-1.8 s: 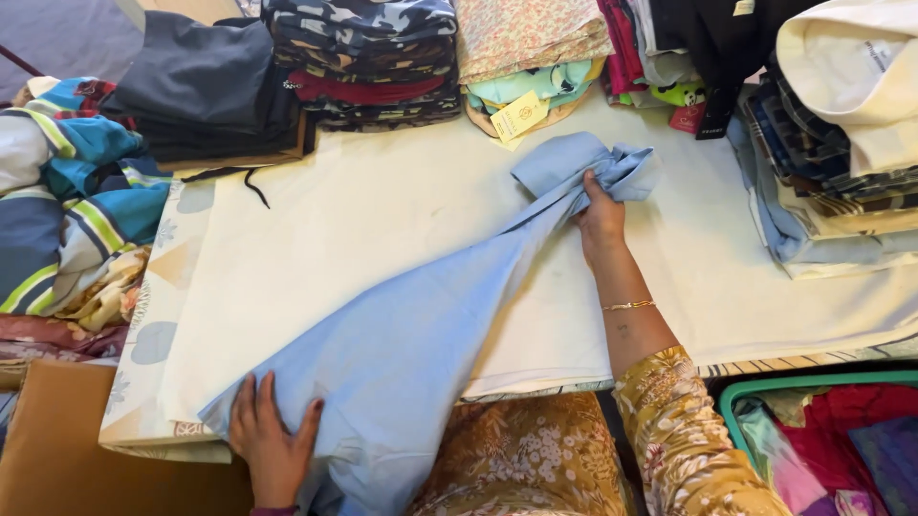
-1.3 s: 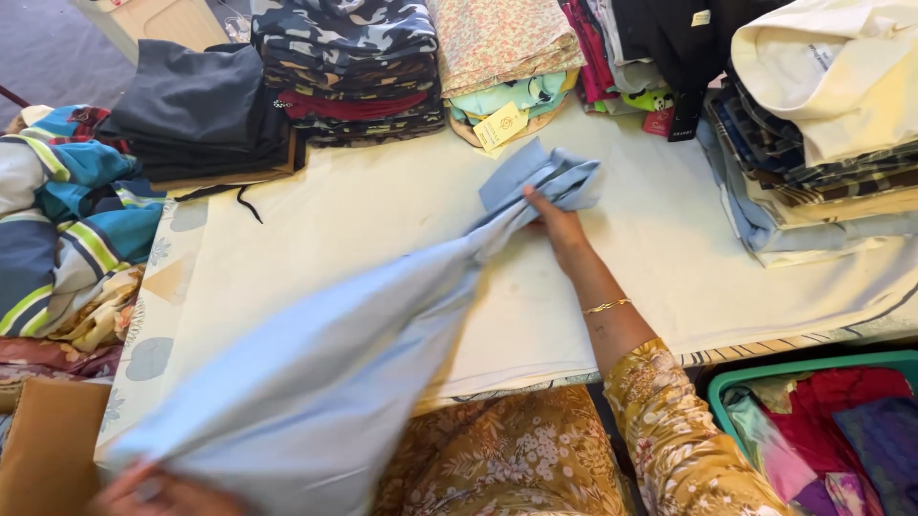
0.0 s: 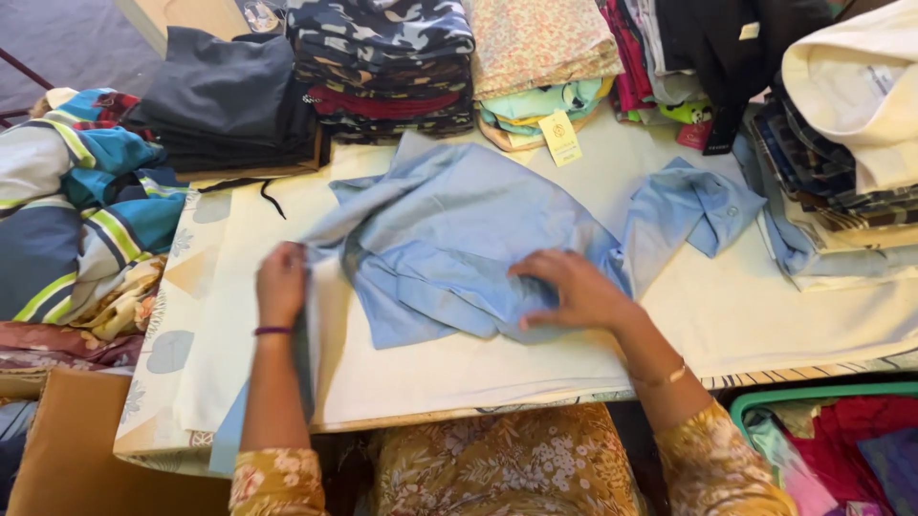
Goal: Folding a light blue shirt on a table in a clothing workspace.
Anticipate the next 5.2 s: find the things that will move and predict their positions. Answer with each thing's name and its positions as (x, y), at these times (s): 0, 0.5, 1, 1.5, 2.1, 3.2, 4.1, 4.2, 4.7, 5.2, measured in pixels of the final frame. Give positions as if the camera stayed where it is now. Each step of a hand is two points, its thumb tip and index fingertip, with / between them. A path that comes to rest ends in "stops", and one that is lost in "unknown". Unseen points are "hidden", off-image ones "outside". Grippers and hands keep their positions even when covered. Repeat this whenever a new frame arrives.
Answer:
light blue shirt: (473, 244) (455, 244) (480, 265) (664, 160) (495, 257) (455, 274) (475, 272) (470, 271) (448, 264) (445, 251)
left hand: (301, 246)/(305, 253) (379, 323)/(327, 236) (371, 199)/(358, 153) (445, 12)/outside (305, 159)/(265, 101) (305, 212)/(295, 213) (311, 214)/(298, 213) (310, 213)/(296, 210) (315, 210)/(302, 209) (307, 206)/(301, 205)
right hand: (522, 314)/(517, 273) (589, 255)/(584, 247) (636, 324)/(609, 218) (886, 342)/(867, 277) (404, 397)/(370, 339) (510, 243)/(494, 229) (489, 178)/(486, 153) (480, 182)/(473, 169) (413, 209)/(407, 207) (473, 46)/outside

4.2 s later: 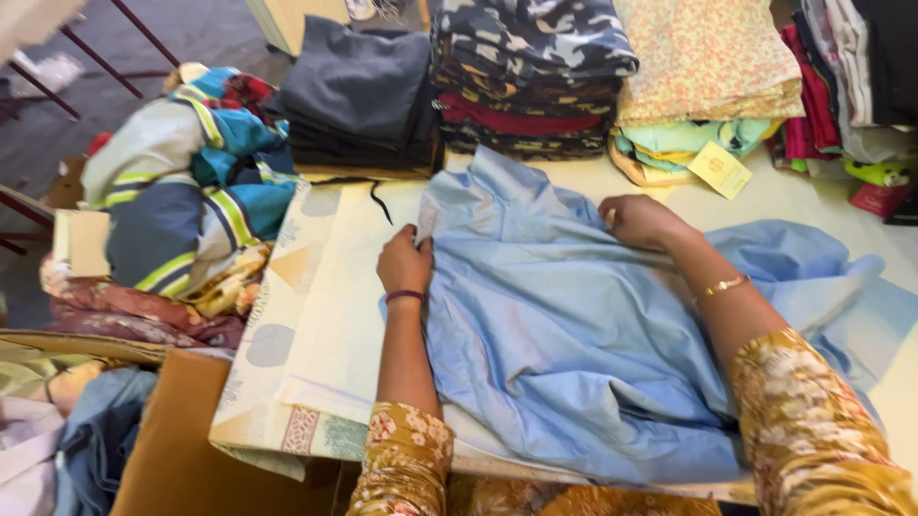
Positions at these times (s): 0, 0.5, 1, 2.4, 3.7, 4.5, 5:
light blue shirt: (588, 327) (590, 334) (577, 310) (607, 313) (601, 326) (565, 317) (536, 325)
left hand: (430, 238)/(416, 232) (437, 236)/(423, 232) (431, 231)/(423, 228) (416, 207)/(406, 204) (436, 448)/(441, 455) (364, 368)/(364, 356) (307, 283)/(295, 274)
right hand: (612, 230)/(604, 213) (588, 285)/(576, 279) (660, 95)/(700, 21) (810, 237)/(831, 233) (799, 337)/(815, 323) (849, 219)/(898, 190) (771, 256)/(783, 227)

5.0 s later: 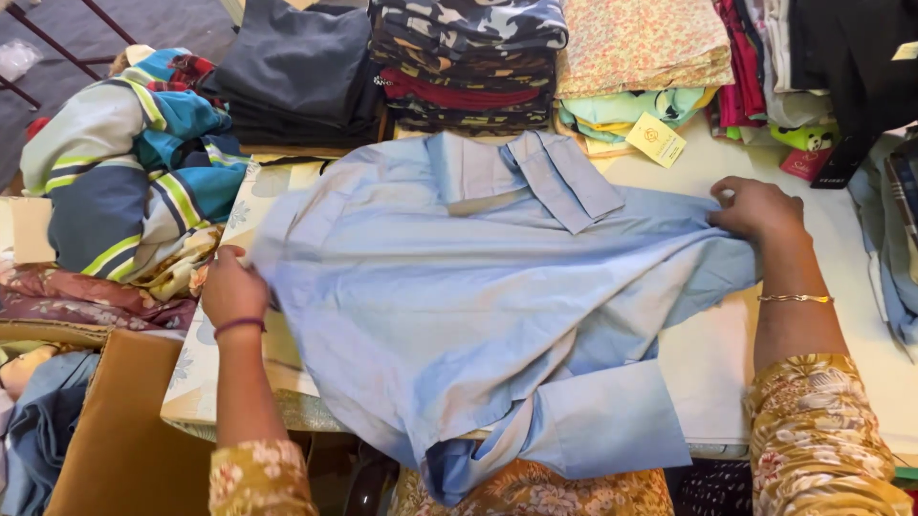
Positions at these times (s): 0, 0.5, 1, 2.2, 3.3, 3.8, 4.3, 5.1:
light blue shirt: (480, 294) (494, 289) (507, 269) (484, 259) (501, 274) (505, 279) (510, 284) (518, 283)
left hand: (250, 261)/(238, 253) (422, 177)/(412, 140) (403, 136)/(397, 134) (577, 447)/(583, 379) (484, 413)/(490, 384) (432, 421)/(449, 399) (425, 320)/(428, 293) (344, 266)/(329, 229)
right hand: (707, 218)/(720, 189) (714, 197)/(737, 184) (736, 155)/(754, 143) (644, 317)/(655, 291) (782, 370)/(787, 343) (678, 436)/(674, 408) (600, 377)/(596, 320) (757, 272)/(802, 274)

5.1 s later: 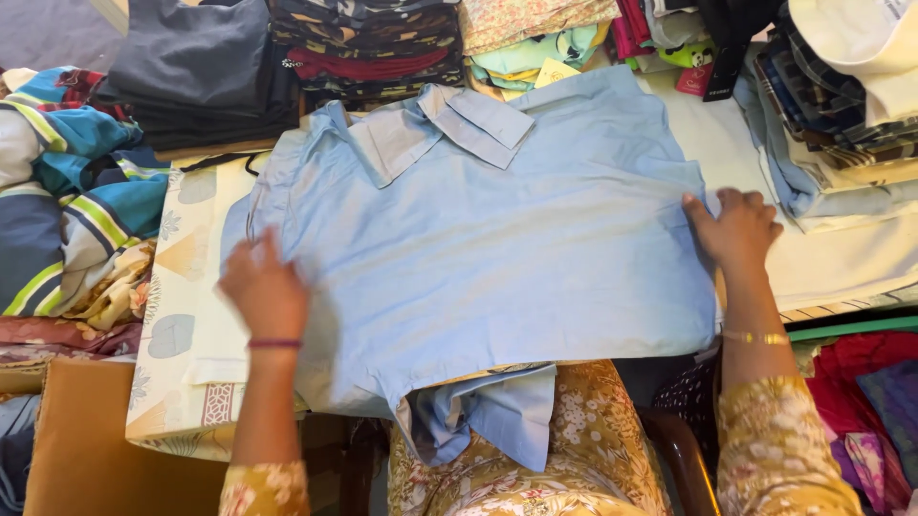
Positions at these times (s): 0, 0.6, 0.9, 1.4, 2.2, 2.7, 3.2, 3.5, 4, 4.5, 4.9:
light blue shirt: (473, 251) (456, 259) (455, 249) (453, 252) (445, 253) (452, 261) (451, 252) (453, 254) (448, 256) (445, 263) (451, 255)
left hand: (296, 265)/(274, 229) (528, 182)/(528, 167) (492, 177)/(494, 156) (466, 175)/(471, 160) (468, 179)/(476, 166) (466, 175)/(472, 162) (474, 181)/(479, 168) (476, 183)/(481, 169) (591, 130)/(598, 73) (578, 4)/(574, 4) (618, 70)/(608, 62)
right hand: (683, 202)/(721, 197) (549, 231)/(533, 214) (636, 172)/(633, 163) (631, 169)/(658, 155) (580, 220)/(572, 219) (655, 204)/(653, 185) (705, 145)/(679, 160) (671, 174)/(680, 176) (663, 187)/(675, 184) (658, 189)/(672, 186) (651, 182)/(674, 193)

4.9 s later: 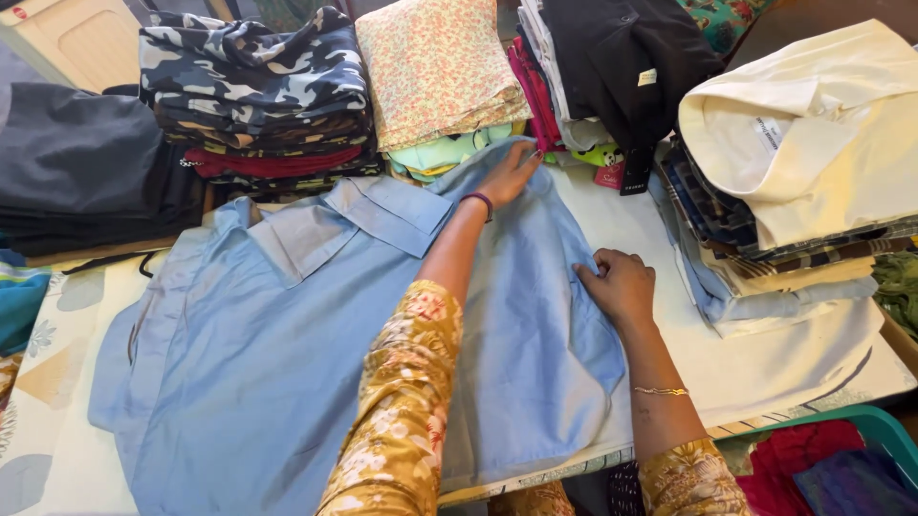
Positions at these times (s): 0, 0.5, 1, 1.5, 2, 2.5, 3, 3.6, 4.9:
light blue shirt: (380, 344) (378, 347) (362, 342) (357, 351) (364, 353) (376, 367) (389, 354) (415, 345) (391, 350)
left hand: (539, 157)/(531, 147) (409, 350)/(408, 311) (421, 423)/(416, 374) (445, 484)/(452, 445) (449, 509)/(453, 486) (459, 512)/(464, 476) (143, 393)/(94, 385) (178, 295)/(162, 293) (381, 334)/(382, 292)
right hand: (574, 268)/(597, 278) (583, 271)/(604, 270) (580, 387)/(588, 371) (604, 423)/(596, 374) (630, 454)/(626, 429) (627, 355)/(645, 306) (570, 315)/(585, 277) (579, 319)/(599, 283) (418, 310)/(414, 274)

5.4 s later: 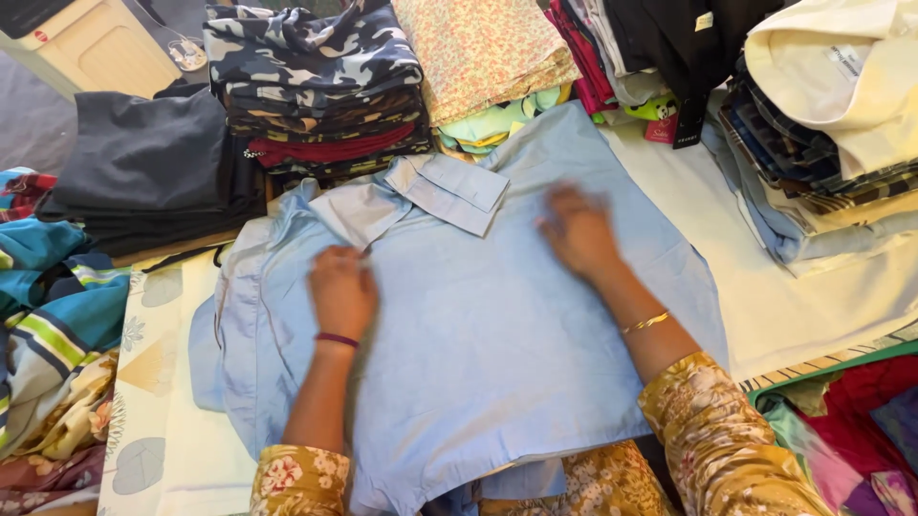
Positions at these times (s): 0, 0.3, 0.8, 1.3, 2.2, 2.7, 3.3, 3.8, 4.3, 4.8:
left hand: (365, 273)/(361, 256) (414, 286)/(397, 248) (460, 301)/(457, 263) (365, 271)/(341, 248) (392, 268)/(382, 252) (382, 273)/(380, 258) (385, 275)/(381, 259) (387, 276)/(382, 260) (389, 275)/(384, 257) (391, 274)/(377, 246)
right hand: (539, 225)/(548, 204) (524, 240)/(525, 206) (485, 284)/(475, 247) (564, 208)/(581, 171) (654, 255)/(675, 225) (610, 196)/(624, 189) (586, 159)/(599, 150) (585, 163)/(590, 143) (532, 210)/(531, 182) (622, 187)/(650, 158)

